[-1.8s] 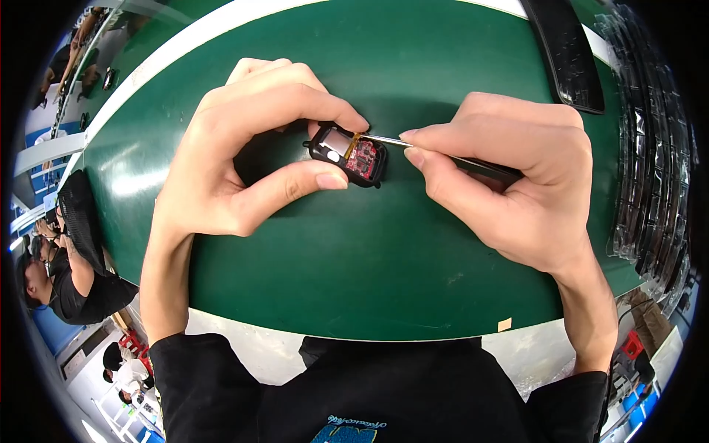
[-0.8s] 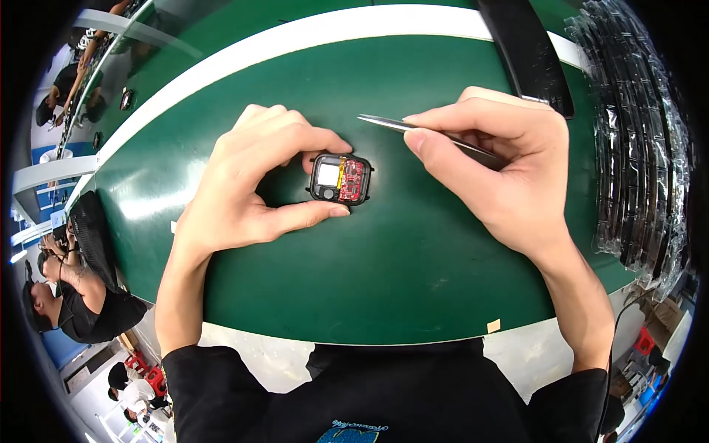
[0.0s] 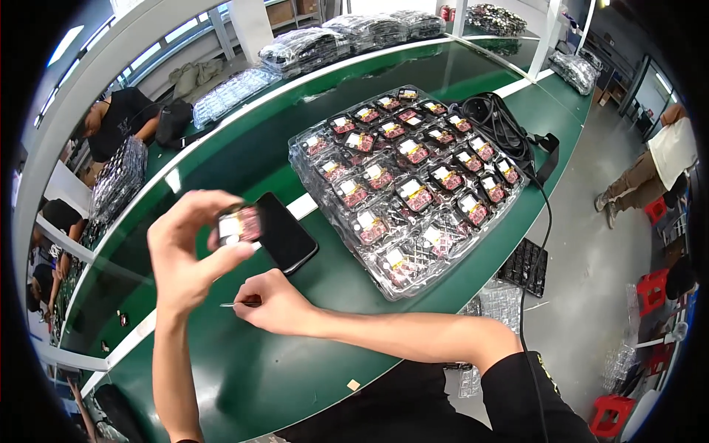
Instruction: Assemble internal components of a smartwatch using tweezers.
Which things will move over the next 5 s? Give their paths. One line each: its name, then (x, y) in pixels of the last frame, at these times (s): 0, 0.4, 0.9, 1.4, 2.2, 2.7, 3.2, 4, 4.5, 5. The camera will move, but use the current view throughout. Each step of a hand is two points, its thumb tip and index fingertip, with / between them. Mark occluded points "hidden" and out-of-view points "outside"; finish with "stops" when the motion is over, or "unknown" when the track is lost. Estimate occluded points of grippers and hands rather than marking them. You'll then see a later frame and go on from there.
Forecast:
metal tweezers: (241, 305) (244, 307) (248, 307) (248, 304) (246, 302) (245, 304) (242, 311) (249, 338) (247, 337) (243, 338)
open black smartwatch case with red circuit board: (238, 226) (375, 171) stops
open black smartwatch case with red circuit board: (123, 319) (123, 319) (123, 319) (120, 321) (203, 337) (213, 336) (217, 338) (230, 352) stops
left hand: (251, 247)/(235, 204) (373, 194)/(380, 149) (197, 253)/(186, 233) (132, 310)/(118, 305) (220, 349)/(204, 327) (225, 350)/(214, 331) (231, 354)/(217, 321) (243, 375)/(225, 339) stops
right hand: (237, 306)/(241, 306) (234, 312)/(237, 312) (246, 312)/(245, 306) (248, 309)/(246, 306) (249, 306)/(243, 301) (248, 307)/(244, 303) (245, 316)/(241, 310) (250, 338)/(244, 336) (252, 337)/(238, 333) (250, 337)/(237, 333)

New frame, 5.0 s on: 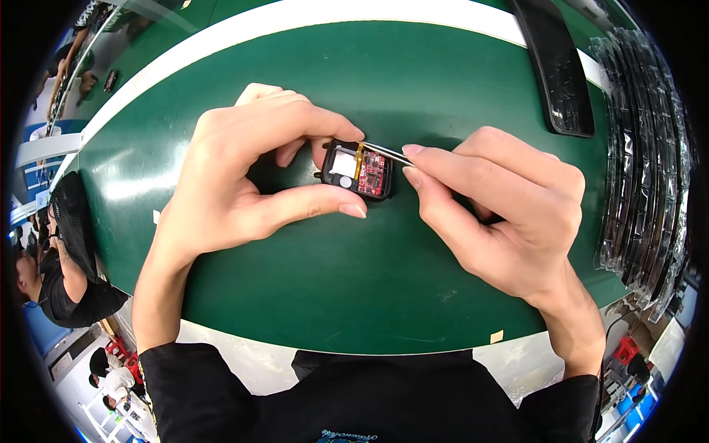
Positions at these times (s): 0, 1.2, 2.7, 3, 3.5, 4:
metal tweezers: (419, 167) (428, 189) hidden hidden (438, 125) (454, 118)
open black smartwatch case with red circuit board: (357, 169) (349, 187) hidden hidden hidden hidden
open black smartwatch case with red circuit board: (111, 81) (111, 81) (111, 81) (111, 81) (111, 81) (220, 33)
left hand: (343, 221)/(343, 135) (335, 235)/(346, 161) (665, 287)/(689, 259) (661, 276)/(682, 265) outside (212, 39)/(199, 12)
right hand: (429, 173)/(418, 152) (428, 189)/(413, 178) (399, 99)/(415, 104) (397, 106)/(420, 108) (429, 131)/(422, 118) (450, 122)/(443, 110)

